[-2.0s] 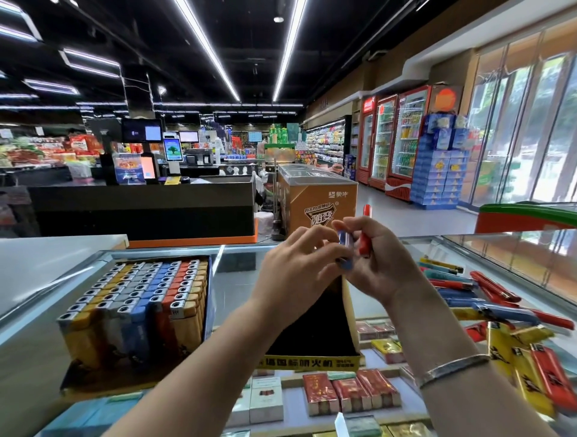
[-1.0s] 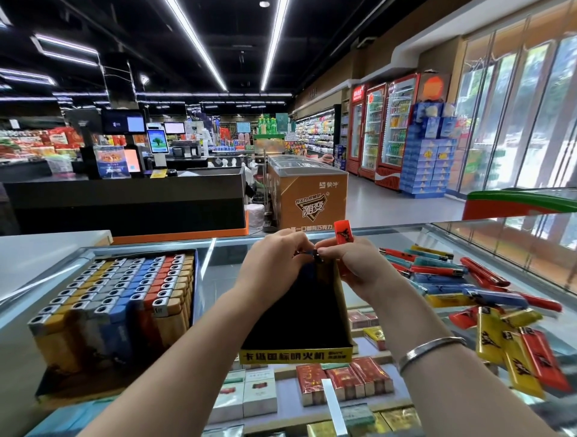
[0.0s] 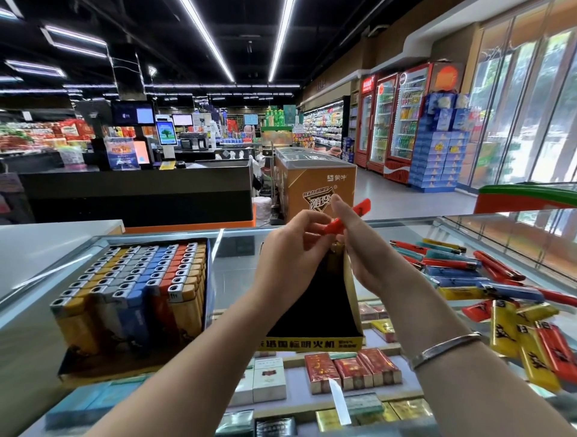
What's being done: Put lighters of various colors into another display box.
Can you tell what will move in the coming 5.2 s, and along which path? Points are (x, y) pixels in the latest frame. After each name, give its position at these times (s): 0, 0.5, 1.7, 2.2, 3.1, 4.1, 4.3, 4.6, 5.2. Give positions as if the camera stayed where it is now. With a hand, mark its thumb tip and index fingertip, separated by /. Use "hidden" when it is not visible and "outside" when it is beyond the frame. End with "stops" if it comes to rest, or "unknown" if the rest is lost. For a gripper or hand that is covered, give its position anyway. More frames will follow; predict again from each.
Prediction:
yellow and black display box: (311, 304) (305, 296) (313, 295) (318, 294) (318, 294) (319, 294) (321, 294) (329, 307) (329, 307)
red lighter: (348, 217) (288, 246) (291, 259) (296, 257) (296, 257) (296, 257) (293, 254) (283, 274) (283, 274)
teal lighter: hidden hidden hidden hidden hidden (409, 274) (380, 228) (346, 223) (325, 217)
yellow lighter: hidden hidden hidden hidden (421, 244) (397, 216) (392, 210) (364, 217) (356, 229)
blue lighter: hidden hidden hidden hidden (426, 239) (395, 246) (400, 218) (374, 219) (365, 234)
left hand: (336, 237)/(335, 220) (288, 227)/(295, 215) (294, 243)/(295, 235) (290, 244)/(302, 232) (292, 246)/(303, 232) (294, 247)/(304, 232) (303, 254)/(304, 238) (333, 263)/(325, 226) (308, 214)/(305, 204)
right hand: (325, 196)/(305, 224) (317, 244)/(313, 248) (327, 232)/(326, 232) (457, 288)/(444, 277) (424, 255)/(414, 242) (390, 273)/(393, 261) (364, 220)/(368, 215) (337, 206)/(342, 202) (337, 206)/(331, 210)

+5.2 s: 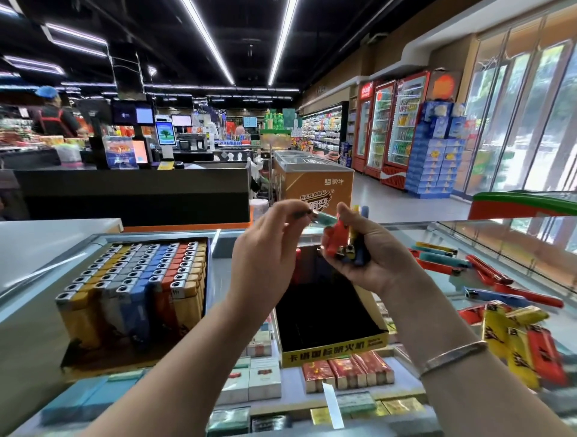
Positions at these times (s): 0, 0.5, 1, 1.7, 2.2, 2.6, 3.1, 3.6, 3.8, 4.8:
yellow and black display box: (326, 307) (320, 307) (319, 307) (308, 311) (303, 311) (302, 311) (303, 312) (303, 312) (303, 312) (298, 309)
teal lighter: (324, 219) (296, 279) (313, 294) (296, 260) (300, 270) stops
red lighter: (335, 240) (354, 255) (350, 251) (349, 256) (348, 259) (349, 257) (345, 232) (303, 201) (291, 225) (267, 270)
yellow lighter: (352, 232) (360, 248) (355, 248) (353, 253) (352, 255) (353, 253) (365, 229) (359, 229) (356, 244) (347, 249)
blue lighter: (362, 236) (366, 245) (359, 241) (356, 241) (354, 242) (356, 240) (375, 236) (371, 233) (365, 233) (354, 238)
left hand: (308, 216)/(304, 206) (304, 243)/(308, 242) (321, 270)/(325, 267) (306, 237)/(303, 232) (304, 250)/(308, 243) (299, 255)/(308, 249) (343, 267)/(349, 235) (286, 210)/(293, 197) (275, 214)/(278, 203) (272, 249)/(285, 247)
right hand: (335, 209)/(329, 212) (336, 253)/(344, 236) (338, 254)/(339, 241) (339, 260)/(338, 247) (334, 260)/(334, 247) (335, 257)/(337, 242) (340, 221)/(337, 221) (333, 219)/(341, 218) (333, 239)/(347, 229) (323, 245)/(334, 235)

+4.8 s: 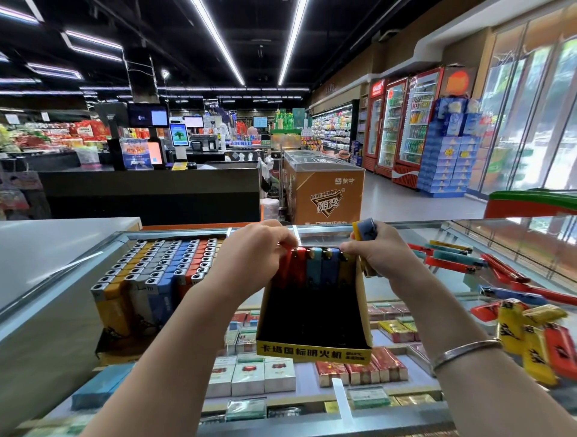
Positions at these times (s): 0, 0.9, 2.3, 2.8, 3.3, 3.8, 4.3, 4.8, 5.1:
yellow lighter: (361, 247) (359, 246) (340, 218) (331, 264) (346, 276) (340, 277) (339, 277) (352, 270) (354, 271)
blue lighter: (368, 236) (366, 235) (355, 227) (380, 241) (376, 248) (374, 249) stops
blue lighter: hidden hidden (370, 231) (391, 243) (385, 249) (383, 251) stops
left hand: (288, 246)/(300, 244) (280, 242)/(291, 241) (338, 238)/(327, 223) (335, 253)/(334, 251) (346, 267)/(350, 263) (347, 252)/(346, 247) (342, 263)/(352, 257) (345, 263)/(357, 250) (349, 260)/(357, 246)
right hand: (338, 242)/(348, 232) (336, 244)/(345, 234) (348, 202)/(344, 208) (364, 223)/(368, 226) (357, 233)/(366, 234) (356, 234)/(362, 234) (355, 237)/(362, 237) (353, 240)/(359, 239) (351, 240)/(357, 240)

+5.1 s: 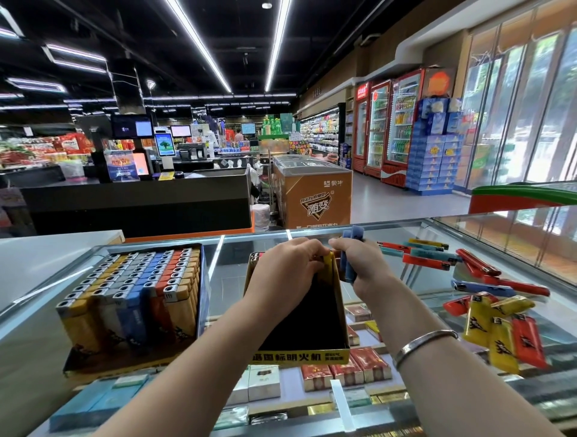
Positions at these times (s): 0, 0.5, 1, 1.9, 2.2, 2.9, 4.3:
blue lighter: (346, 252) (346, 253) (340, 225) (295, 274) (300, 271) (309, 273) hidden
blue lighter: (354, 253) (354, 254) (356, 227) (341, 252) (340, 252) (341, 252) (294, 266)
left hand: (323, 262)/(329, 249) (321, 273)/(326, 254) (332, 254)/(331, 234) (301, 254)/(296, 240) (308, 265)/(304, 252) (306, 268)/(316, 245) (294, 246)/(306, 233)
right hand: (327, 243)/(333, 242) (325, 243)/(330, 241) (342, 199)/(334, 208) (311, 243)/(313, 244) (310, 247)/(311, 244) (311, 237)/(311, 243) (315, 249)/(303, 255)

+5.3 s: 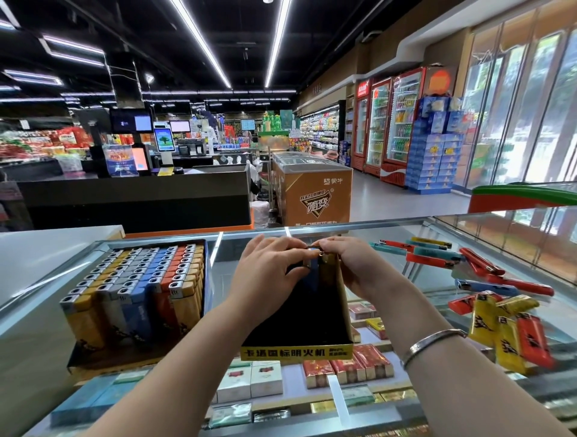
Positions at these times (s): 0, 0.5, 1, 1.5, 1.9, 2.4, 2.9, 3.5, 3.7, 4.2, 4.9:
yellow and black display box: (297, 306) (302, 303) (314, 302) (315, 302) (315, 301) (315, 304) (314, 302) (312, 307) (306, 304) stops
red lighter: hidden hidden hidden hidden hidden hidden hidden (321, 203) (302, 212) (286, 216) (266, 273)
yellow lighter: hidden hidden hidden hidden hidden hidden hidden (337, 209) (322, 215) (346, 225) (350, 228)
bunch of yellow and red lighters: (508, 331) (508, 331) (508, 331) (488, 329) (479, 317) (458, 286) (424, 272) (346, 212) (331, 217) (356, 226) (359, 235)
left hand: (308, 263)/(318, 246) (299, 257)/(292, 221) (286, 254)/(282, 246) (286, 253)/(281, 243) (286, 252)/(281, 242) (285, 252)/(283, 245) (285, 252)/(285, 244) (298, 254)/(291, 230) (317, 247)/(305, 202) (272, 218)/(274, 204) (271, 256)/(285, 244)
right hand: (318, 243)/(305, 252) (329, 227)/(321, 235) (472, 293)/(525, 300) (442, 327)/(464, 302) (464, 330)/(452, 318) (464, 292)/(451, 281) (431, 280)/(423, 272) (312, 211)/(320, 183) (297, 212)/(310, 195) (326, 218)/(340, 204) (332, 228)/(343, 211)

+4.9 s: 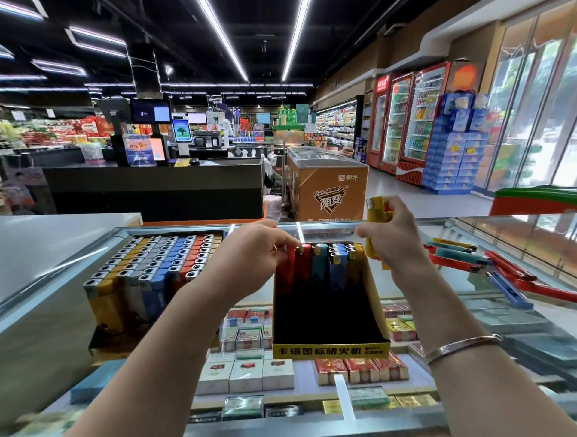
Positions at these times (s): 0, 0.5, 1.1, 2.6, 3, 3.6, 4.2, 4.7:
yellow and black display box: (326, 301) (320, 299) (312, 298) (315, 300) (315, 300) (315, 300) (322, 299) (319, 302)
yellow lighter: (372, 225) (369, 232) (365, 236) (325, 221) (307, 215) (329, 274) (350, 266) (348, 268)
bunch of yellow and red lighters: (383, 233) (380, 240) (376, 247) (349, 239) (364, 227) (383, 242) (380, 255) (382, 251)
left hand: (290, 251)/(305, 239) (289, 254)/(304, 247) (278, 250)/(290, 245) (336, 241)/(326, 216) (301, 229)/(304, 211) (332, 267)/(323, 254) (353, 260)/(349, 245) (350, 267)/(359, 245)
right hand: (354, 224)/(366, 207) (352, 233)/(360, 216) (344, 241)/(355, 218) (323, 219)/(309, 210) (347, 199)/(348, 197) (363, 226)/(361, 223) (352, 241)/(349, 241) (358, 235)/(357, 233)

